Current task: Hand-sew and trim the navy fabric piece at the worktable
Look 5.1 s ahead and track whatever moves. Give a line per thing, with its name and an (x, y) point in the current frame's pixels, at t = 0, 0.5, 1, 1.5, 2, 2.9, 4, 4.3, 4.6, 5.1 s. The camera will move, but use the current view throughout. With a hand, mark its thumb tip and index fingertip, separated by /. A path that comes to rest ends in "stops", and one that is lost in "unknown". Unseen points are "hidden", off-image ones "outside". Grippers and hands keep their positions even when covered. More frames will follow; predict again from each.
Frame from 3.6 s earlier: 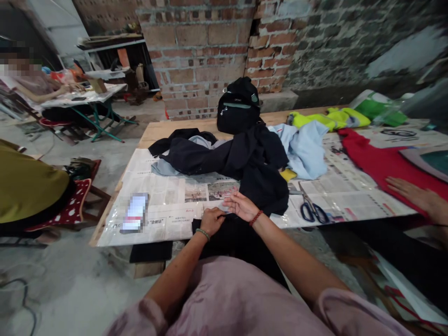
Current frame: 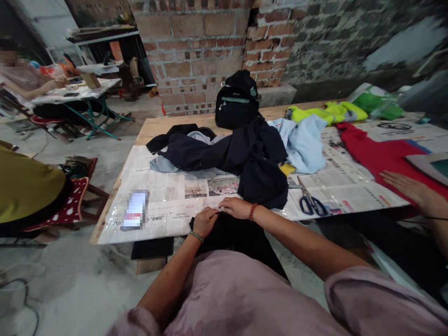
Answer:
sewing needle with thread: hidden hidden hidden hidden hidden hidden (232, 190) (242, 194) (249, 196) (248, 197)
right hand: (224, 210)/(221, 212) (219, 204)/(222, 208) (221, 204)/(220, 206) (224, 216)/(224, 217) (221, 209)/(218, 211) (222, 203)/(218, 204) (235, 192)/(230, 190) (243, 205)/(239, 203) (252, 193)/(249, 192) (253, 196)/(249, 194)

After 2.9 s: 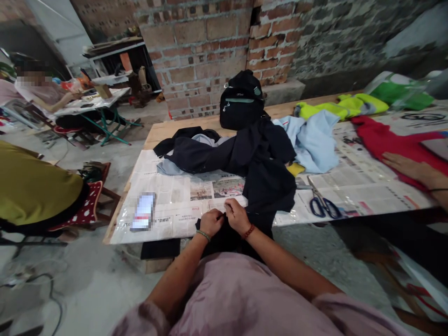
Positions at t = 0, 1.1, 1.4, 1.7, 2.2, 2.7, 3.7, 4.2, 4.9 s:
sewing needle with thread: hidden (235, 192) (246, 195) (254, 198) (252, 199) (228, 215) hidden hidden hidden
right hand: (226, 205)/(222, 206) (238, 194)/(234, 193) (248, 207)/(244, 205) (257, 195)/(254, 194) (257, 198)/(253, 196) (230, 219)/(227, 221) (232, 224)/(230, 228) (232, 221)/(230, 226) (230, 219)/(229, 223)

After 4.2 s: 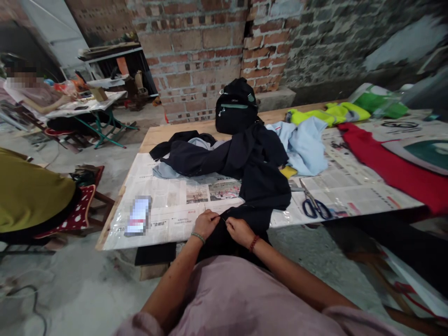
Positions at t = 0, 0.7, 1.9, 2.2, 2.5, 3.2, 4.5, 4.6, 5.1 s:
right hand: (228, 224)/(227, 228) (226, 222)/(226, 226) (222, 213)/(221, 215) (221, 215)/(220, 215) (221, 209)/(220, 210) (220, 209)/(219, 210) (225, 191)/(224, 191) (230, 188)/(230, 190) (238, 191)/(238, 192)

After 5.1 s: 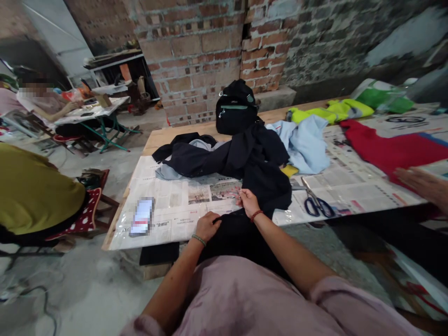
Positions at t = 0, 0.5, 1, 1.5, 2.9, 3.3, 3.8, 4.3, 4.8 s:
left hand: (219, 220)/(220, 218) (214, 225)/(218, 220) (205, 234)/(209, 234) (209, 235)/(211, 232) (207, 223)/(213, 217) (215, 224)/(217, 212) (220, 221)/(223, 220) stops
right hand: (238, 190)/(239, 192) (237, 193)/(237, 194) (238, 201)/(237, 201) (237, 202)/(235, 202) (247, 193)/(246, 194) (248, 194)/(246, 195) (248, 191)/(246, 192) (229, 214)/(226, 217) (230, 217)/(227, 220)

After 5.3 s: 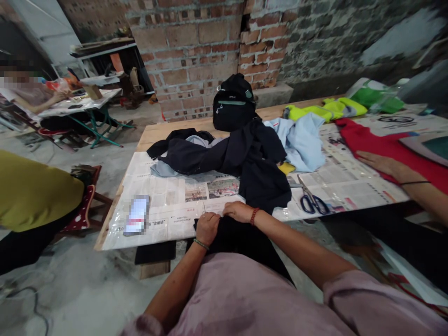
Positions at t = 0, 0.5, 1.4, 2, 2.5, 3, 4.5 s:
right hand: (227, 213)/(222, 217) (225, 214)/(221, 219) (220, 205)/(221, 210) (220, 209)/(220, 215) (224, 223)/(220, 219) (221, 219)/(216, 218) (220, 213)/(216, 214)

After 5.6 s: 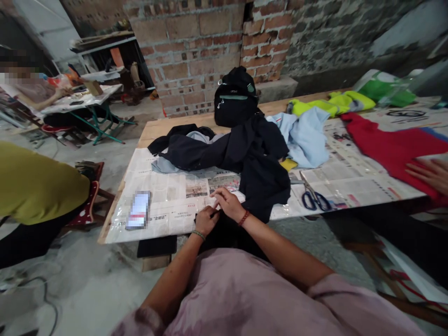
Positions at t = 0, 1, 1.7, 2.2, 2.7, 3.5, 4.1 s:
sewing needle with thread: (216, 204) (241, 190) (223, 216) hidden hidden hidden hidden
right hand: (215, 194)/(214, 195) (243, 186)/(243, 186) (225, 217)/(221, 219) (221, 219)/(218, 221) (220, 218)/(218, 220) (219, 216)/(216, 219) (220, 197)/(218, 201)

